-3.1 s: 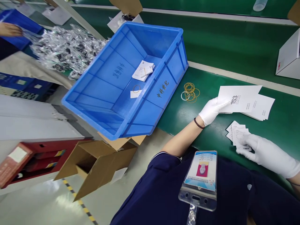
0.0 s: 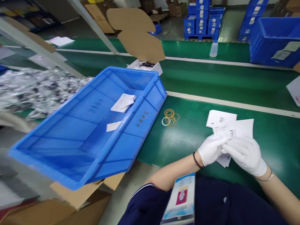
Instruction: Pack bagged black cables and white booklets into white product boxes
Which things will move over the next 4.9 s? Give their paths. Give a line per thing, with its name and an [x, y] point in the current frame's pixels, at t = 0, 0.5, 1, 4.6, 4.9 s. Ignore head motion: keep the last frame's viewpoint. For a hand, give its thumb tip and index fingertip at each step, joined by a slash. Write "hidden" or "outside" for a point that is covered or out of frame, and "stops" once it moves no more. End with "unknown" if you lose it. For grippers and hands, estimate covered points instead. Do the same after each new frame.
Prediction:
white TS3 booklet: [240, 129] [223, 122] [223, 119] [212, 61] [212, 61]
small white printed card: [222, 133] [203, 122] [201, 120] hidden hidden
bagged black cable: hidden outside outside [206, 69] [213, 76]
left hand: [228, 137]/[232, 135] [210, 129]/[212, 121] [207, 128]/[207, 119] [196, 94]/[201, 86] [200, 93]/[206, 80]
right hand: [226, 147]/[220, 148] outside outside [208, 84]/[208, 79] [214, 85]/[212, 82]

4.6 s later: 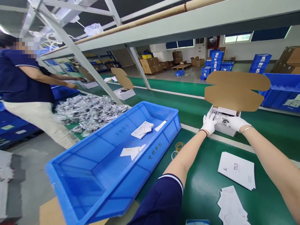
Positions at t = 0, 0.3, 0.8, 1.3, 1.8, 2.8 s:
bagged black cable: [225, 120] [232, 129] stops
white TS3 booklet: [237, 169] [237, 169] [257, 167] [215, 161] [217, 163] [243, 182]
small white printed card: hidden hidden hidden hidden [261, 224] [226, 181]
left hand: [211, 130]/[217, 123] [216, 131]/[222, 119] [220, 152]/[219, 139] [210, 161]/[210, 158] [212, 167]/[213, 162] [235, 186]/[236, 179]
right hand: [224, 123]/[224, 118] [230, 125]/[229, 122] [266, 163]/[269, 168] outside/[255, 204] outside outside

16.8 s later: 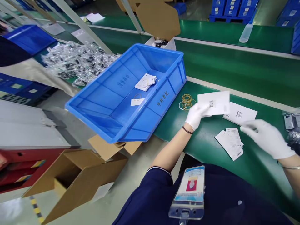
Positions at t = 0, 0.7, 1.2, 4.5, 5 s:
white TS3 booklet: [214, 103] [215, 110] [212, 109] [237, 23] [237, 23]
bagged black cable: [292, 124] [292, 124] [292, 124] hidden [232, 51]
left hand: [212, 106]/[212, 102] [211, 113]/[210, 108] [208, 112]/[209, 108] [211, 69]/[214, 60] [213, 78]/[219, 71]
right hand: [241, 126]/[241, 122] [234, 134]/[230, 125] [230, 135]/[229, 128] unknown

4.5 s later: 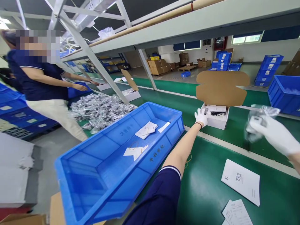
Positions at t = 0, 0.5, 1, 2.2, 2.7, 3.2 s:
bagged black cable: hidden [222, 119] [272, 152] stops
white TS3 booklet: [241, 180] [241, 180] [241, 180] [232, 170] [228, 168] [232, 176]
small white printed card: hidden hidden hidden [249, 221] outside outside
left hand: [209, 122]/[211, 115] [212, 129]/[216, 123] [217, 134]/[222, 120] [223, 167]/[220, 166] [218, 169]/[218, 166] [222, 178]/[221, 172]

